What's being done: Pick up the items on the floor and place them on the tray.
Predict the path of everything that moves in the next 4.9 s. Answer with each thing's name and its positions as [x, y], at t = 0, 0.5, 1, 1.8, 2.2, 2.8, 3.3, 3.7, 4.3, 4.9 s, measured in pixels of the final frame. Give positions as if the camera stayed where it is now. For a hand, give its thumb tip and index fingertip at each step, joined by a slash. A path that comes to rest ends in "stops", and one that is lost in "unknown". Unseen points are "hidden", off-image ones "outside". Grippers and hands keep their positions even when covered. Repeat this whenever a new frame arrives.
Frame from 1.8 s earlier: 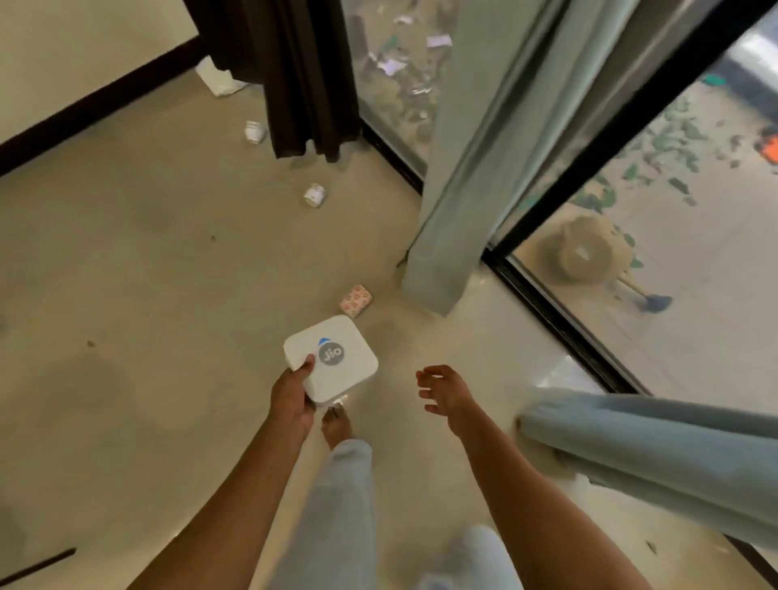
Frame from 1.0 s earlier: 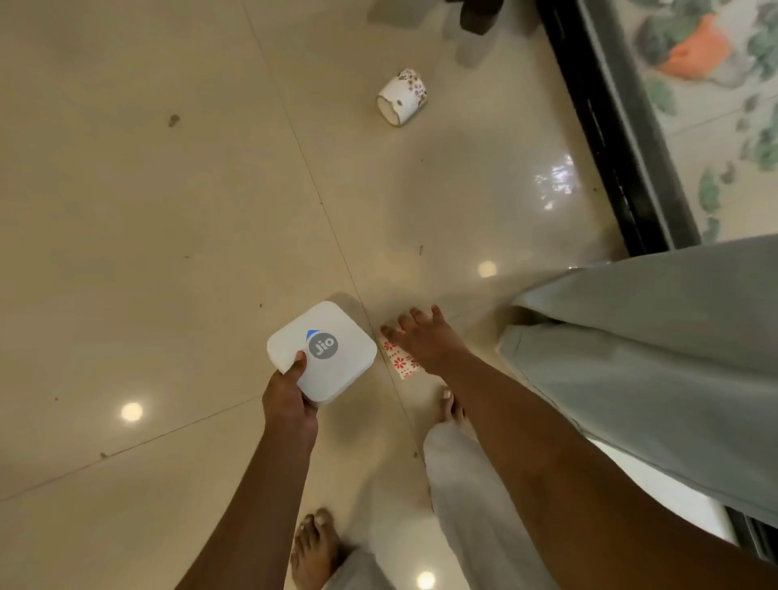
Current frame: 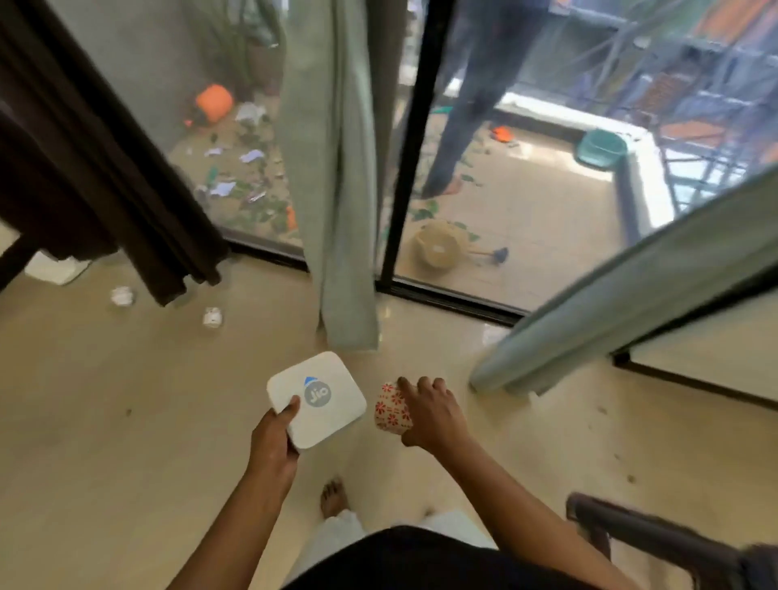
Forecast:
white square Jio box: [316, 399] [641, 584] outside outside outside outside stops
red floral mug: [395, 408] outside outside outside outside outside outside outside outside outside
left hand: [301, 400]/[301, 392] [628, 584]/[606, 561] outside outside outside outside/[777, 561] outside/[765, 565] outside outside outside
right hand: [404, 438]/[401, 380] outside outside outside outside outside outside outside outside outside

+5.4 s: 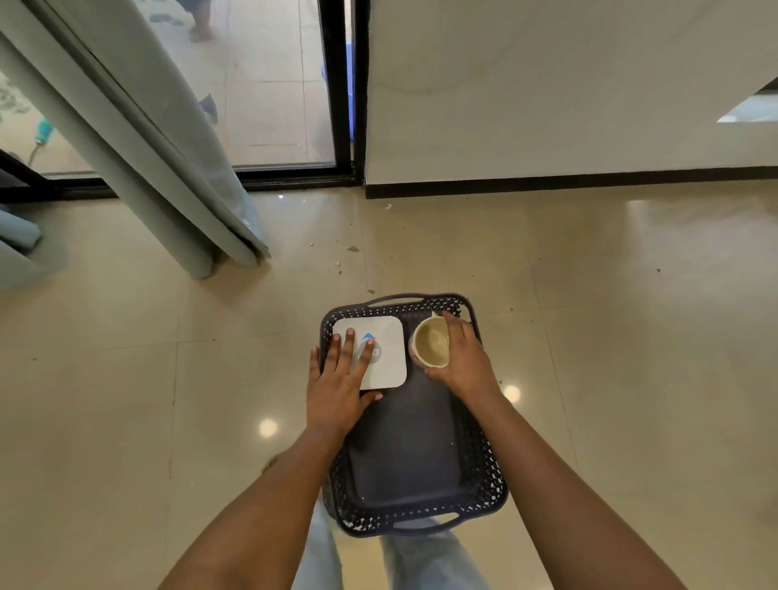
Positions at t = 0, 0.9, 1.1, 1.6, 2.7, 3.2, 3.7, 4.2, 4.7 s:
left hand: [377, 401]/[364, 341] outside outside outside outside outside outside outside outside
right hand: [424, 371]/[445, 311] outside outside outside outside outside outside outside outside

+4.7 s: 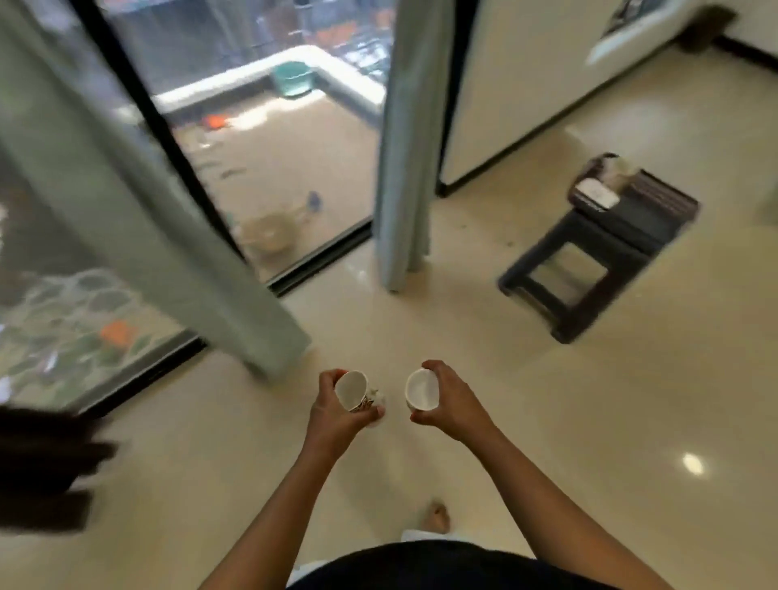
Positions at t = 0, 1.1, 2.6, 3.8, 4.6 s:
white patterned teacup: [357, 394] [659, 184] [640, 224] [646, 226] [646, 226]
small white footed teacup: [423, 391] [691, 183] [662, 203] stops
left hand: [385, 410]/[351, 376] [681, 180]/[653, 176] [656, 231]/[633, 218] [633, 203]/[613, 185] [616, 216]/[593, 185]
right hand: [409, 416]/[424, 364] [690, 190]/[688, 171] [667, 213]/[646, 196] [645, 172]/[636, 151] [633, 185]/[612, 164]

